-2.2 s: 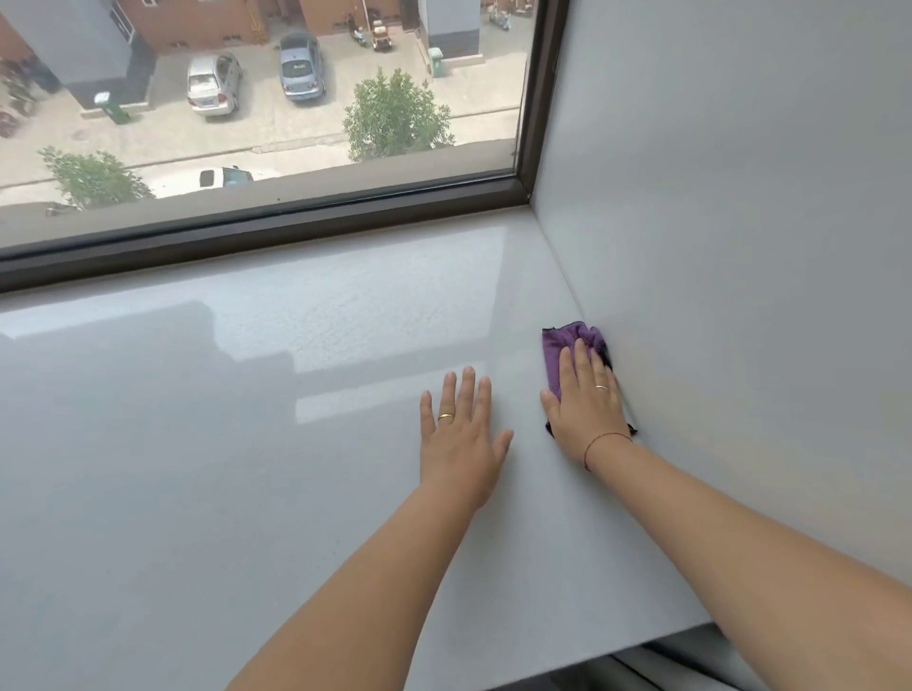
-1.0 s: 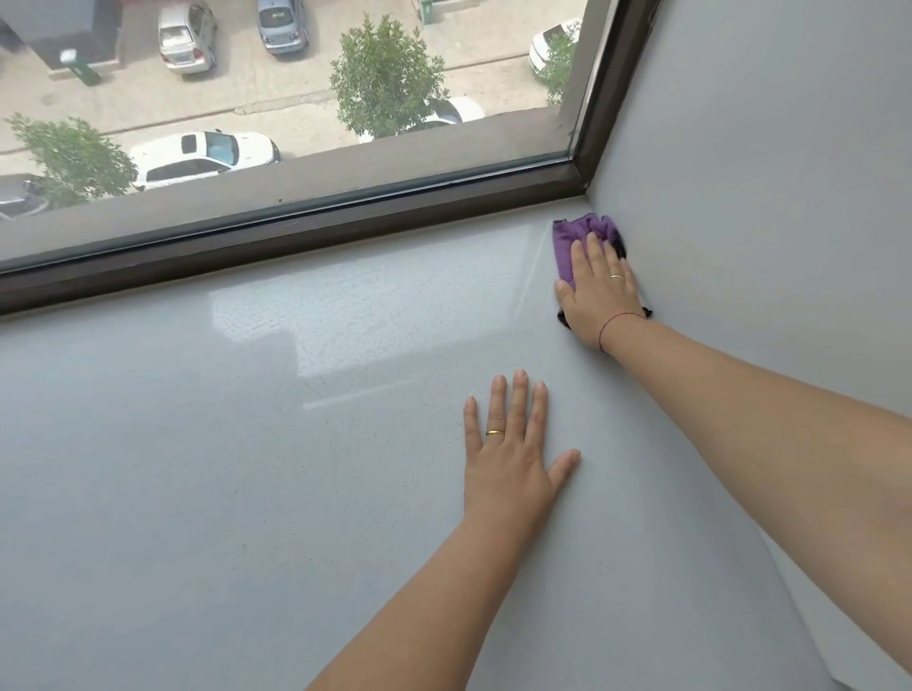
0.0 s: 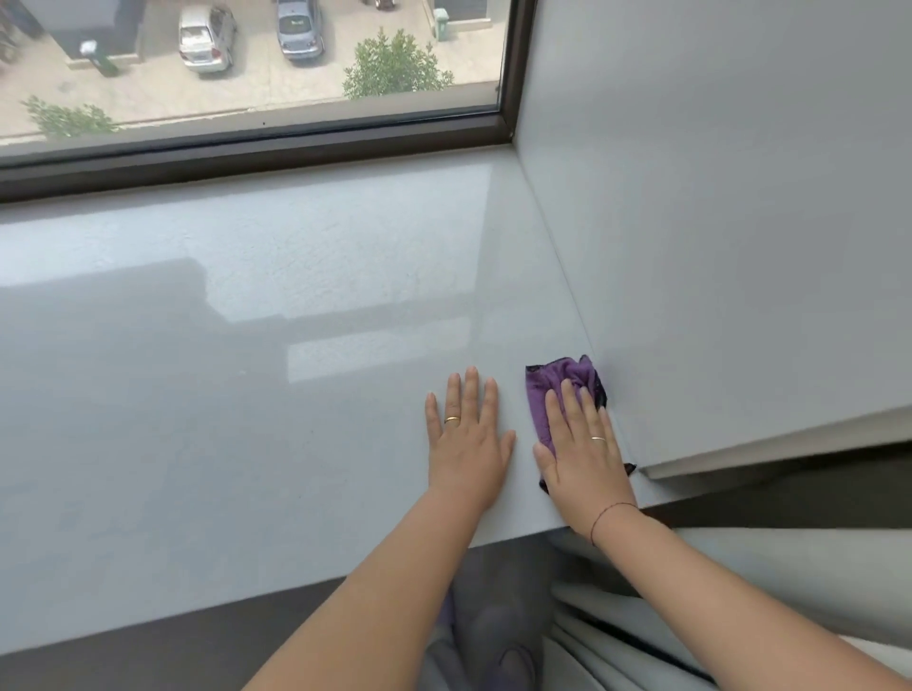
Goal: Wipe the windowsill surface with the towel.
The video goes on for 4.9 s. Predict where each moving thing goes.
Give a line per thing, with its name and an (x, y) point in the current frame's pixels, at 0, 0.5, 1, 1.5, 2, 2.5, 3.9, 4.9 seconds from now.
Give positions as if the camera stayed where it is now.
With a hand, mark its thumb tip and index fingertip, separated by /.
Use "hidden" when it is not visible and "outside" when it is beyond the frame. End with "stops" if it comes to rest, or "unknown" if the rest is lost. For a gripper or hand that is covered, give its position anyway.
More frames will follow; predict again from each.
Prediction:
purple and black towel: (570, 407) (612, 478) (692, 501) (499, 495) (302, 531) (137, 574) outside outside
left hand: (508, 421)/(485, 369) (536, 479)/(514, 423) (527, 506)/(510, 449) (370, 521)/(337, 465) (226, 538)/(196, 488) (46, 600)/(6, 555) outside outside
right hand: (539, 434)/(557, 382) (670, 548)/(615, 489) (727, 555)/(692, 502) (534, 536)/(471, 496) (321, 580)/(271, 553) (161, 609)/(79, 591) outside outside

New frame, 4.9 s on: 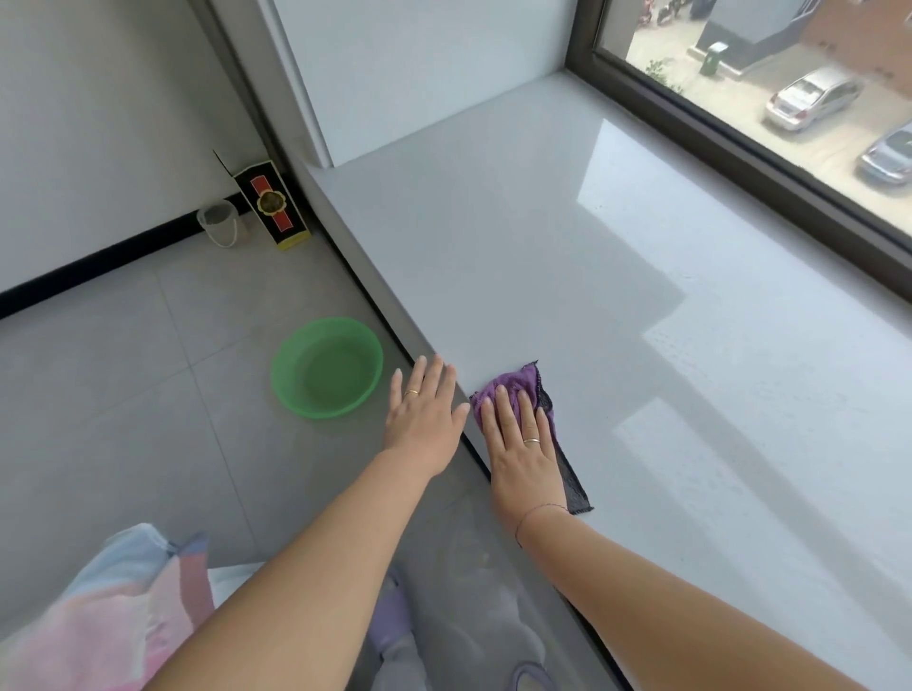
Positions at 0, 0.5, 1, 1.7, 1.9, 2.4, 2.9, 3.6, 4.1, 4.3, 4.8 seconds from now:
purple and black towel: (524, 419) (462, 335) (416, 278) (361, 203) (359, 197) (366, 178) (407, 155) (471, 124) (498, 114) (515, 109) (554, 91)
left hand: (463, 394)/(446, 355) (406, 311)/(401, 277) (370, 270)/(368, 239) (328, 191)/(327, 171) (326, 185)/(327, 167) (353, 179)/(360, 155) (395, 162)/(397, 137) (464, 139)/(455, 104) (488, 147)/(474, 114) stops
right hand: (505, 448)/(495, 390) (446, 365)/(434, 310) (403, 307)/(387, 249) (344, 230)/(328, 187) (334, 220)/(325, 184) (351, 184)/(349, 160) (390, 153)/(395, 144) (457, 123)/(459, 113) (485, 115)/(491, 101) (503, 107)/(513, 92) (541, 88)/(554, 73)

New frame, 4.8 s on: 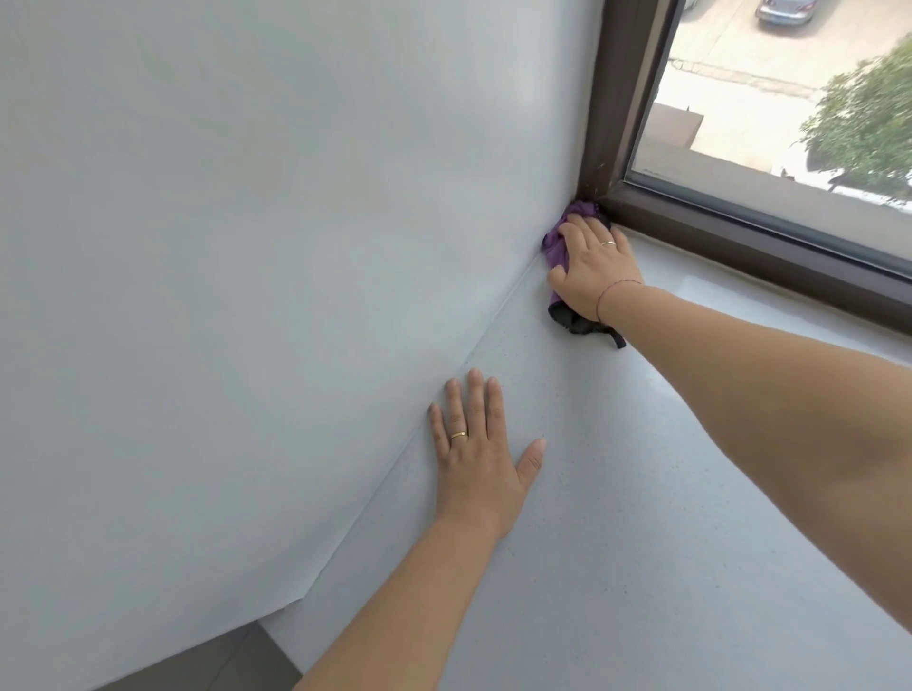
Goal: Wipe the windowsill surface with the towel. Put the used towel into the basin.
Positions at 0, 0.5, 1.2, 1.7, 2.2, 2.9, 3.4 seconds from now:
purple and black towel: (577, 259) (614, 283) (483, 487) (415, 626) outside outside (384, 644)
left hand: (535, 435)/(484, 374) (531, 434)/(482, 375) (429, 569)/(395, 496) (373, 599)/(377, 533) (345, 647)/(368, 582) outside (380, 626)/(370, 637)
right hand: (557, 265)/(562, 226) (599, 286)/(611, 244) (461, 495)/(485, 433) (366, 648)/(416, 567) outside/(378, 668) outside (393, 635)/(404, 637)

